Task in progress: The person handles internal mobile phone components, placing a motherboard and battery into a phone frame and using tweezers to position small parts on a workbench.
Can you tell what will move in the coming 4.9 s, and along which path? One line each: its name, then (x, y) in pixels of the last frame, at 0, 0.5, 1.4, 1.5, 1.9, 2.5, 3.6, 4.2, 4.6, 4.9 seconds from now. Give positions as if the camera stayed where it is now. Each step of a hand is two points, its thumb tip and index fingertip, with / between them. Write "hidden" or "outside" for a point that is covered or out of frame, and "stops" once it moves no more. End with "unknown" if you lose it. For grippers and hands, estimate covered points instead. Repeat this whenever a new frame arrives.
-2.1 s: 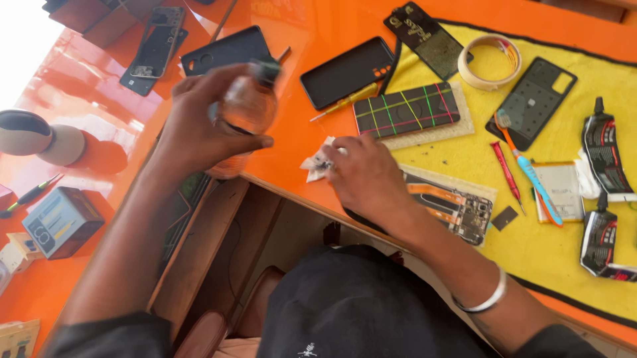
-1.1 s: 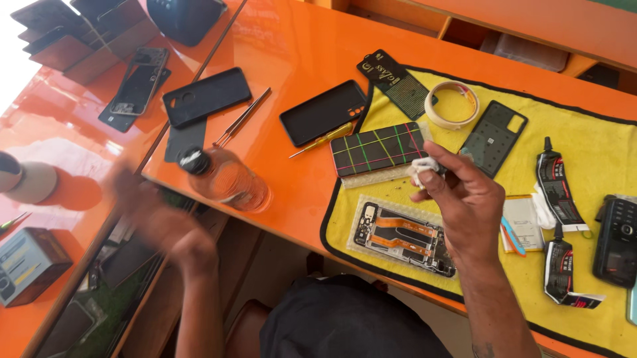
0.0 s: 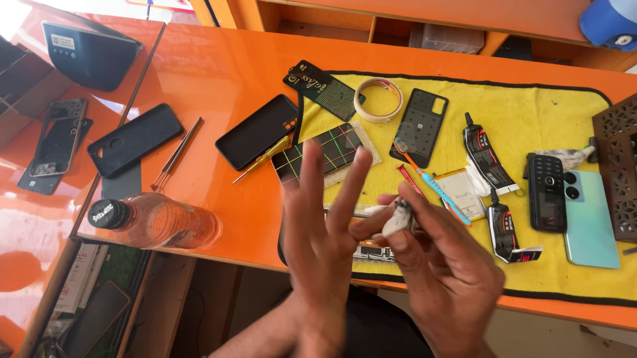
crumpled white tissue: (398, 219) (389, 184) (376, 198) (381, 189) (398, 177) (387, 196) (395, 174) (396, 170) (408, 200) (376, 185)
left hand: (318, 226)/(296, 165) outside/(360, 242) (219, 190)/(327, 128) (220, 198)/(324, 128) (234, 176)/(341, 132) (396, 338)/(400, 202) (381, 354)/(331, 188) (292, 248)/(326, 150) (292, 239)/(350, 158) (276, 216)/(357, 156)
right hand: (392, 233)/(404, 194) (405, 176)/(384, 174) (379, 194)/(367, 183) (388, 183)/(369, 177) (407, 168)/(384, 165) (401, 191)/(377, 183) (398, 173)/(407, 167) (406, 168)/(409, 163) (388, 183)/(396, 183) (383, 177)/(393, 178)

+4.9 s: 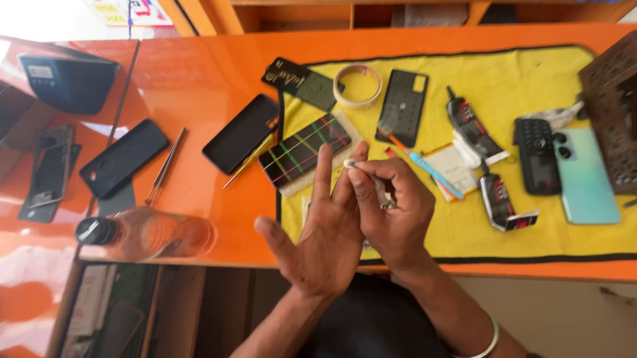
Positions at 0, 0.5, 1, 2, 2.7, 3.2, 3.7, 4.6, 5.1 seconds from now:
crumpled white tissue: (356, 169) (371, 158) (352, 175) (354, 194) (319, 232) (313, 238) (316, 198) (337, 198) (361, 139)
left hand: (252, 212)/(335, 142) (251, 199)/(349, 142) (252, 186)/(357, 140) (293, 175)/(355, 131) (298, 157)/(318, 111) (303, 153)/(308, 118) (269, 155)/(325, 112) (207, 175)/(302, 110) (234, 175)/(331, 122)
right hand: (361, 160)/(373, 160) (377, 145)/(380, 147) (365, 152)/(372, 159) (351, 176)/(352, 177) (316, 217)/(323, 212) (311, 220)/(315, 214) (315, 186)/(318, 180) (332, 193)/(346, 200) (365, 127)/(375, 130)

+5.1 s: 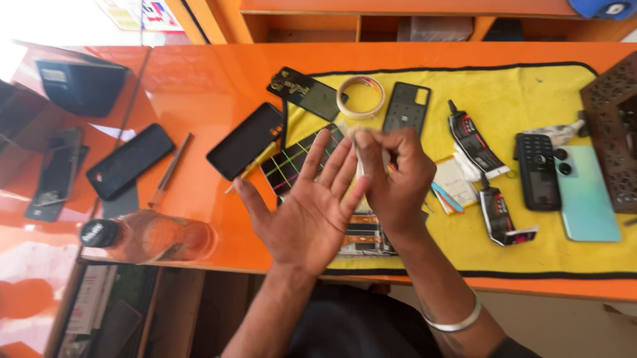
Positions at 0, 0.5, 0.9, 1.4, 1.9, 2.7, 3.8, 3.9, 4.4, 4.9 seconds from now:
crumpled white tissue: (358, 149) (378, 162) (376, 132) (307, 125) (393, 172) (365, 131) (253, 201) (254, 209) (247, 201) (247, 201)
left hand: (232, 181)/(330, 131) (251, 176)/(342, 138) (269, 188)/(342, 143) (307, 132)/(313, 125) (382, 170)/(387, 156) (358, 133)/(351, 131) (266, 187)/(266, 189) (269, 198)/(268, 190) (301, 218)/(296, 167) (355, 254)/(347, 165)
right hand: (362, 137)/(372, 141) (373, 170)/(379, 137) (391, 119)/(375, 117) (448, 167)/(363, 159) (504, 160)/(377, 131) (488, 188)/(369, 151) (519, 194)/(511, 200) (535, 192)/(508, 225) (440, 213)/(401, 197) (295, 278)/(316, 159)

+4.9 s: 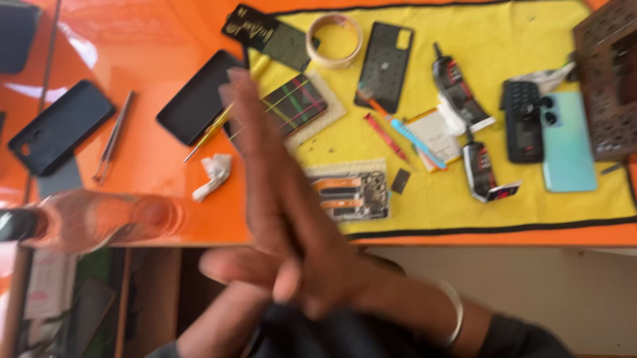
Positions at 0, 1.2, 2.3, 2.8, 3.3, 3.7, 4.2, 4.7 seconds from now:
left hand: (335, 246)/(325, 130) (237, 254)/(253, 160) (310, 219)/(303, 175) (295, 223)/(294, 188) (295, 218)/(278, 150) (296, 220)/(282, 147) (290, 224)/(289, 218) (293, 223)/(290, 214)
right hand: (262, 288)/(282, 131) (232, 251)/(221, 124) (367, 216)/(375, 170) (371, 216)/(381, 171) (375, 210)/(384, 173) (370, 228)/(373, 180) stops

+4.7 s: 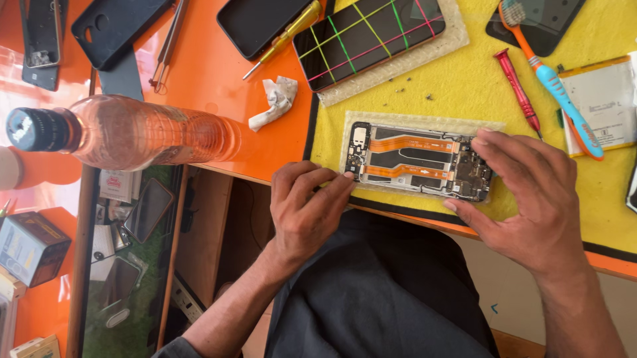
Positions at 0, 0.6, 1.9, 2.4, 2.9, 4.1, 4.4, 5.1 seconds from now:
left hand: (349, 182)/(349, 173) (349, 184)/(349, 173) (351, 195)/(352, 189) (350, 184)/(351, 172) (345, 184)/(354, 170) (343, 184)/(356, 170) (352, 186)/(356, 178) (355, 191)/(342, 187)
right hand: (450, 203)/(478, 143) (449, 204)/(481, 141) (450, 200)/(495, 130) (448, 198)/(501, 126) (449, 199)/(502, 127) (449, 197)/(502, 125) (449, 197)/(504, 122) (454, 196)/(513, 122)

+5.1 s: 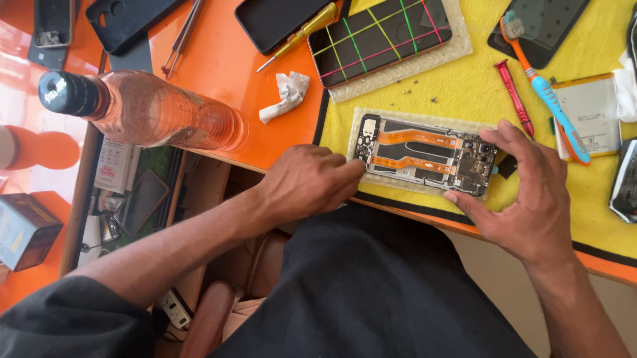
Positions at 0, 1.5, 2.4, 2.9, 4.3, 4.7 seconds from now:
left hand: (356, 184)/(344, 180) (353, 183)/(347, 179) (344, 177)/(358, 160) (346, 174)/(355, 165) (352, 178)/(367, 103) (346, 168)/(363, 97)
right hand: (449, 195)/(507, 125) (445, 192)/(510, 116) (445, 193)/(514, 116) (444, 194)/(515, 116) (459, 208)/(514, 123) (487, 187)/(531, 173)

